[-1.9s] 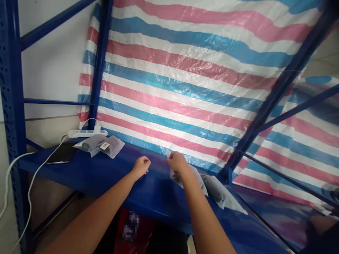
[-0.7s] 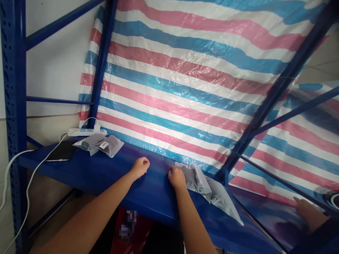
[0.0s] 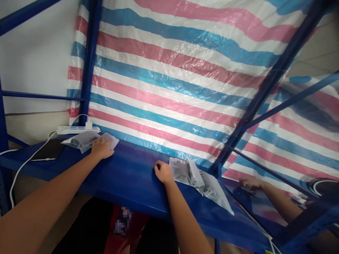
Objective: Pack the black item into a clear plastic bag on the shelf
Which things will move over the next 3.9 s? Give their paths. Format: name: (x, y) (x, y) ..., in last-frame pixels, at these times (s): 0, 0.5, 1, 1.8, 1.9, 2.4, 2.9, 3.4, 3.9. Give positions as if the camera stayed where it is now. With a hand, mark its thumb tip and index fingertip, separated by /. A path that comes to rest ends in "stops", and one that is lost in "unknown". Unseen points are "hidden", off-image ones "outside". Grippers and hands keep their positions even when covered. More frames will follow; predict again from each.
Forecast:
frosted plastic bag with white label: (109, 142) (131, 154) (143, 161) (151, 156) (151, 156) (151, 157) (151, 157) (147, 159) (145, 159)
black folded fabric item: hidden (132, 152) (143, 160) hidden hidden hidden hidden (147, 160) (145, 163)
left hand: (114, 150)/(110, 142) (126, 157)/(129, 148) (138, 156)/(139, 153) (144, 164)/(144, 165) (144, 164)/(143, 166) (141, 159)/(141, 162) (139, 157)/(140, 156) (138, 157)/(140, 158) (134, 151)/(137, 150)
right hand: (157, 167)/(155, 168) (156, 166)/(155, 167) (147, 171)/(147, 165) (146, 165)/(145, 166) (146, 164)/(145, 166) (161, 161)/(160, 162) (167, 162)/(165, 162) (159, 164)/(158, 163) (147, 168)/(146, 156)

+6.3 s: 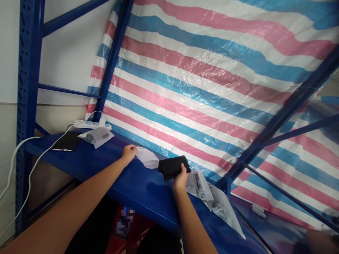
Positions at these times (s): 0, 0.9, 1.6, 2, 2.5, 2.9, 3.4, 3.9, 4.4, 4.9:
frosted plastic bag with white label: (147, 157) (147, 159) (145, 161) (144, 162) (142, 163) (138, 162) (137, 162) (136, 162) (132, 159) (132, 159)
black folded fabric item: (173, 167) hidden (167, 171) (167, 171) (167, 171) (168, 170) (168, 171) (168, 171) (166, 171) (165, 171)
left hand: (136, 149)/(137, 149) (146, 167)/(147, 162) (140, 159)/(144, 156) (148, 163)/(136, 166) (144, 169)/(140, 171) (151, 171)/(153, 166) (158, 169)/(155, 161) (157, 168)/(156, 162) (150, 160)/(150, 160) (154, 167)/(152, 160)

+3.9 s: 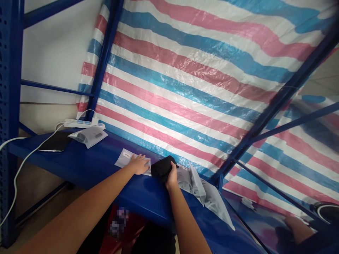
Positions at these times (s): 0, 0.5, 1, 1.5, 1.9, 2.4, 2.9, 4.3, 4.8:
black folded fabric item: (163, 169) (161, 169) (160, 169) (159, 169) (159, 169) (159, 169) (159, 169) (155, 173) (154, 175)
left hand: (151, 166)/(150, 161) (144, 159)/(144, 158) (148, 165)/(146, 158) (150, 166)/(146, 159) (149, 167)/(150, 163) (146, 167)/(148, 168) (146, 167)/(147, 168) unknown
right hand: (171, 162)/(166, 160) (169, 160)/(164, 162) (165, 160)/(162, 161) (162, 161)/(161, 161) (162, 161)/(161, 161) (162, 161)/(161, 161) (162, 161)/(161, 161) (156, 164)/(152, 166) (154, 167)/(151, 165)

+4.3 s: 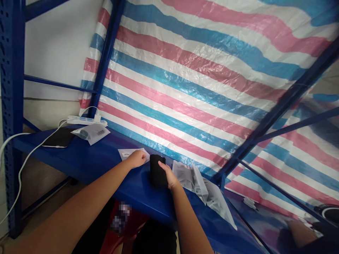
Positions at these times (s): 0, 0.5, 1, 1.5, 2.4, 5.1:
frosted plastic bag with white label: hidden (137, 160) (139, 153) (141, 153) (150, 155) (157, 160)
black folded fabric item: (157, 171) (156, 173) (154, 173) (153, 173) (151, 171) (155, 161)
right hand: (158, 162)/(155, 164) (156, 165)/(153, 163) (153, 165)/(152, 161) (148, 167)/(147, 159) (153, 159)/(151, 159) unknown

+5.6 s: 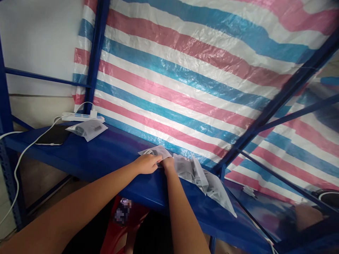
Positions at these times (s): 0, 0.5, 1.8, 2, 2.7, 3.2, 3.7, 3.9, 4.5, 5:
frosted plastic bag with white label: (156, 154) (155, 152) (148, 147) (148, 147) (153, 149) (157, 150) (157, 150) (158, 151) (158, 151) (160, 152)
left hand: (155, 164)/(159, 163) (142, 148)/(146, 145) (153, 153)/(154, 154) (153, 152)/(153, 154) (148, 146)/(149, 148) (144, 142)/(146, 145) (147, 147)/(148, 148) (149, 151)/(150, 154) (149, 151)/(151, 152) (150, 156)/(151, 156)
right hand: (160, 155)/(161, 157) (165, 155)/(169, 156) (152, 154)/(151, 153) (152, 153)/(152, 153) (161, 149)/(161, 149) (173, 152)/(172, 152) (171, 149)/(173, 151) (166, 151)/(164, 154) (166, 152)/(165, 154) (161, 153)/(163, 155)

